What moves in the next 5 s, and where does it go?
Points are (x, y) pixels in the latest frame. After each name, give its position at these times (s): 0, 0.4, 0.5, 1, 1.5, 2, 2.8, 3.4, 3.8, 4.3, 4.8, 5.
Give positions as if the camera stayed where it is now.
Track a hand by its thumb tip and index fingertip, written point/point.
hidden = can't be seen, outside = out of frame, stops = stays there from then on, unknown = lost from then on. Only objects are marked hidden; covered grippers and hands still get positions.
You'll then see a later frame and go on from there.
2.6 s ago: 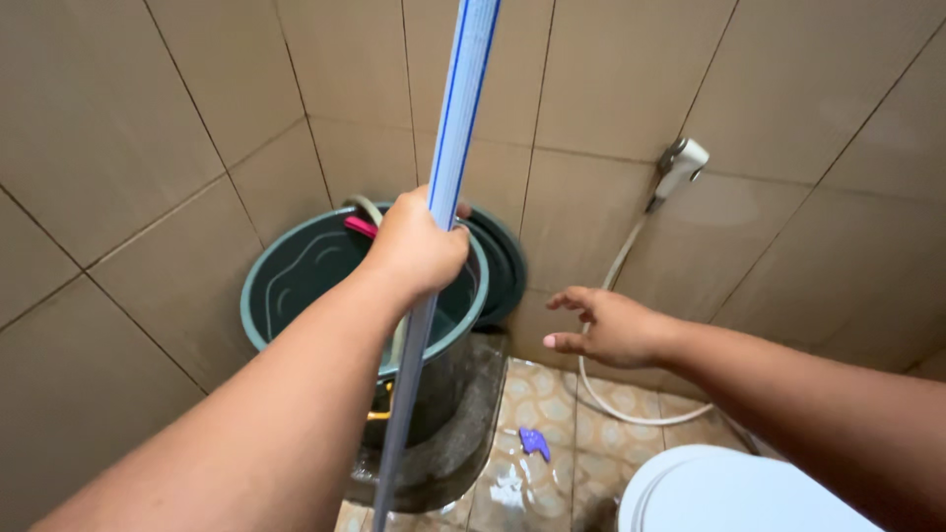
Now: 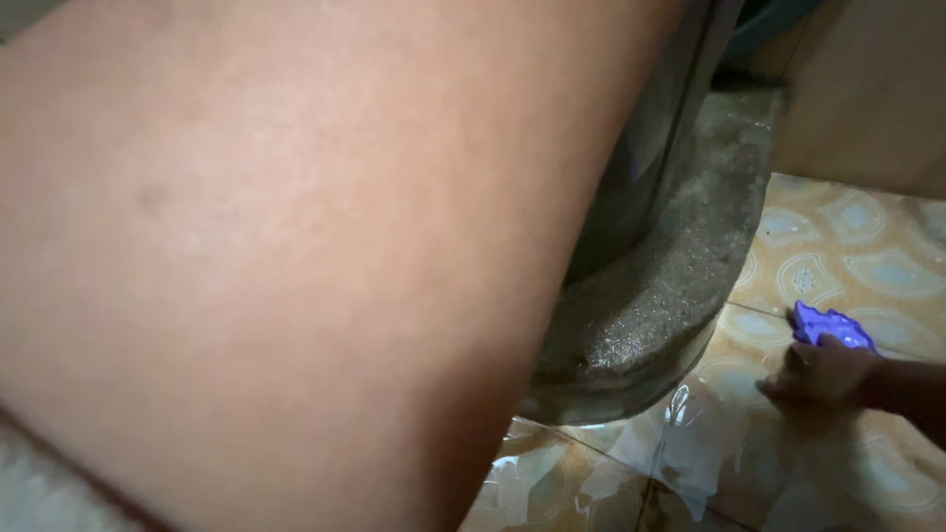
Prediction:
small purple plastic toy: (831, 327) (729, 296) (741, 244) hidden hidden hidden hidden hidden hidden hidden hidden hidden
right hand: (783, 391)/(786, 366) (696, 387)/(712, 316) (707, 364)/(724, 276) unknown

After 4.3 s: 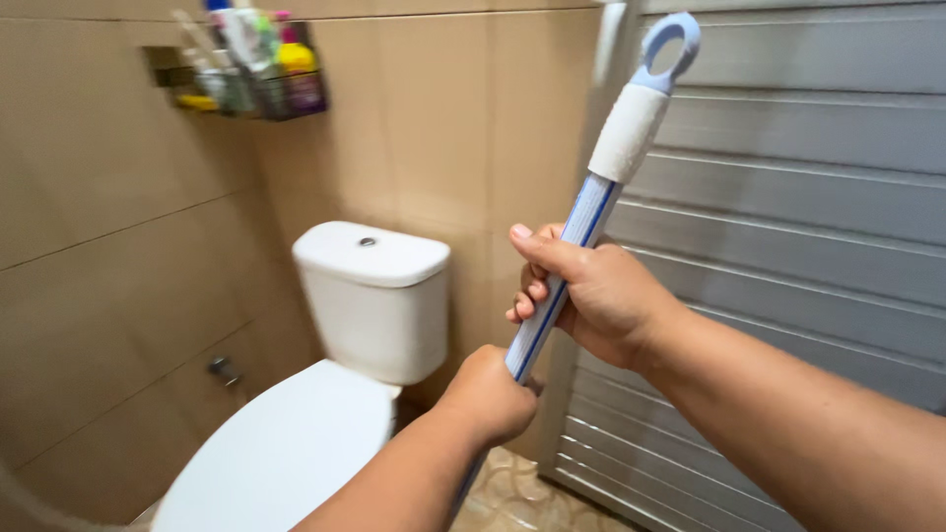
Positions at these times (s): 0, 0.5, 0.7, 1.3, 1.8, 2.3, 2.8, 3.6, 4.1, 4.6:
long-handled blue and white floor brush: (525, 352) (175, 495) outside outside outside outside outside outside outside outside
left hand: (537, 389)/(523, 394) (248, 507)/(236, 524) outside outside outside outside outside outside outside outside
right hand: (519, 235)/(545, 270) (132, 327)/(156, 349) outside outside outside outside unknown

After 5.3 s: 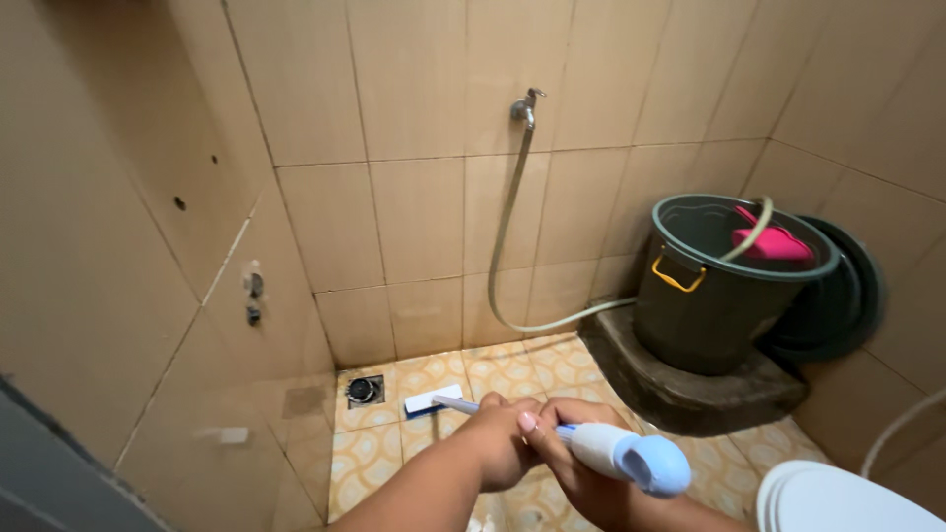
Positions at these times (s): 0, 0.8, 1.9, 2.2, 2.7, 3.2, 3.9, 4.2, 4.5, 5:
long-handled blue and white floor brush: (569, 434) (705, 441) (541, 450) (469, 427) (512, 457) outside (425, 525) outside outside hidden
left hand: (552, 449)/(551, 430) (725, 426)/(704, 446) (569, 457)/(567, 463) (501, 444)/(493, 437) (493, 487)/(494, 472) outside/(690, 517) outside/(448, 519) outside outside unknown
right hand: (523, 420)/(540, 446) (731, 367)/(751, 442) (568, 410)/(568, 461) (474, 397)/(479, 439) (467, 451)/(481, 484) (723, 493)/outside (345, 496)/(353, 531) outside outside unknown

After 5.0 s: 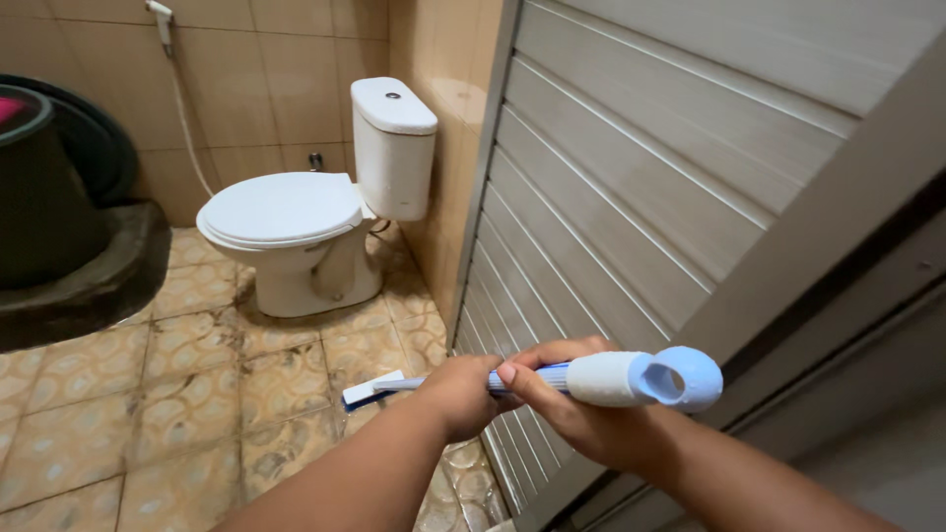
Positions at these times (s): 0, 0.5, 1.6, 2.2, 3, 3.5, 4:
long-handled blue and white floor brush: (497, 381) (448, 382) (583, 428) (530, 425) (393, 394) (438, 318) (431, 340)
left hand: (517, 399)/(506, 385) (437, 408)/(426, 399) (549, 440)/(535, 431) (522, 431)/(528, 412) (381, 378)/(353, 358) (498, 349)/(460, 298) (484, 367)/(427, 331)
right hand: (498, 372)/(498, 383) (387, 402)/(393, 415) (559, 452)/(550, 444) (514, 445)/(512, 448) (343, 441)/(337, 426) (387, 374)/(363, 327) (368, 400)/(352, 360)

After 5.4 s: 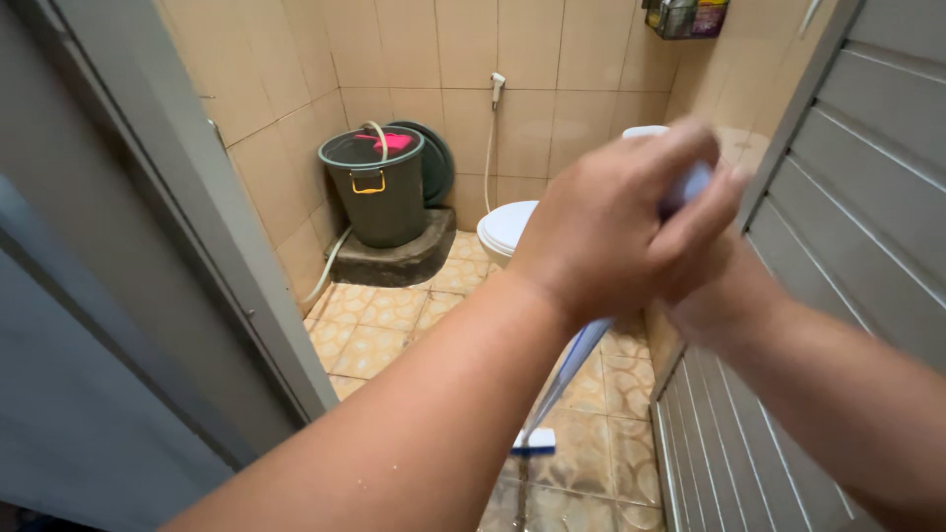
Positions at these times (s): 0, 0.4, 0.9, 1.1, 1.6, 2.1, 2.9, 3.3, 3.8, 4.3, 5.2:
long-handled blue and white floor brush: (587, 340) (593, 356) (590, 305) (588, 290) (590, 285) (581, 297) (634, 368) (563, 384) (503, 402) (590, 406) (490, 438)
left hand: (737, 184)/(703, 173) (733, 198)/(697, 194) (610, 302)/(592, 286) (601, 287)/(585, 275) (607, 279)/(592, 267) (597, 323)/(576, 277) (618, 407)/(614, 372) (545, 392)/(564, 374) (497, 397)/(501, 409) (582, 421)/(578, 412) (526, 460)/(521, 449)
right hand: (607, 235)/(605, 215) (603, 250)/(600, 241) (551, 324)/(541, 298) (545, 317)/(539, 296) (553, 323)/(538, 296) (553, 325)/(541, 309) (724, 352)/(732, 339) (575, 421)/(590, 413) (543, 417)/(545, 420) (638, 397)/(647, 377) (614, 483)/(566, 448)

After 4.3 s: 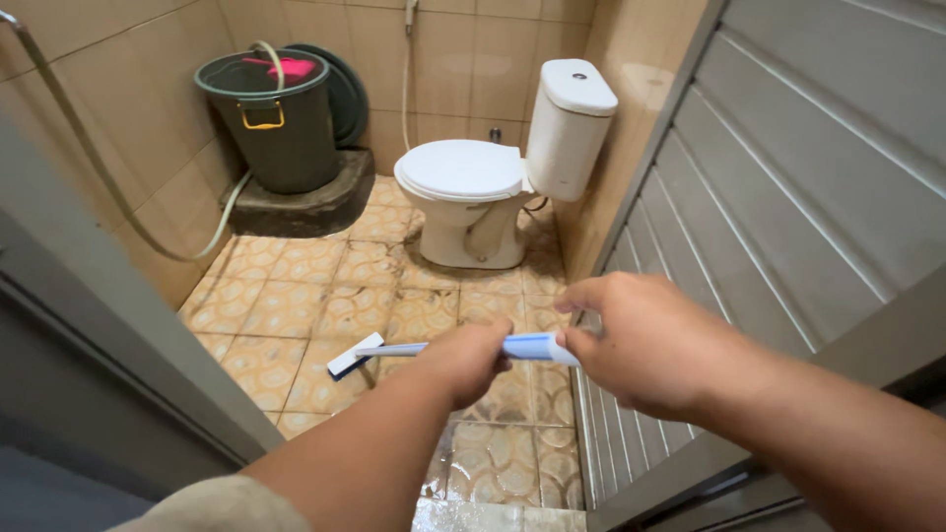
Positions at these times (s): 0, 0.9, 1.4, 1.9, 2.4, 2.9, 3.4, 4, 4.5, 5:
long-handled blue and white floor brush: (510, 347) (406, 388) (576, 339) (504, 372) (463, 404) (602, 386) (539, 371) (465, 364) (530, 352) (457, 292)
left hand: (505, 361)/(501, 353) (450, 405)/(444, 394) (622, 369)/(625, 358) (512, 401)/(503, 379) (461, 418)/(463, 410) (571, 393)/(578, 391) (517, 380)/(536, 377) (461, 375)/(462, 370) (533, 370)/(536, 363) (453, 313)/(460, 309)
right hand: (554, 337)/(565, 315) (530, 425)/(484, 393) (732, 418)/(681, 356) (593, 433)/(513, 387) (597, 442)/(500, 414) (708, 463)/(623, 393) (611, 449)/(558, 412) (555, 402)/(492, 372) (585, 407)/(548, 385) (491, 324)/(469, 309)

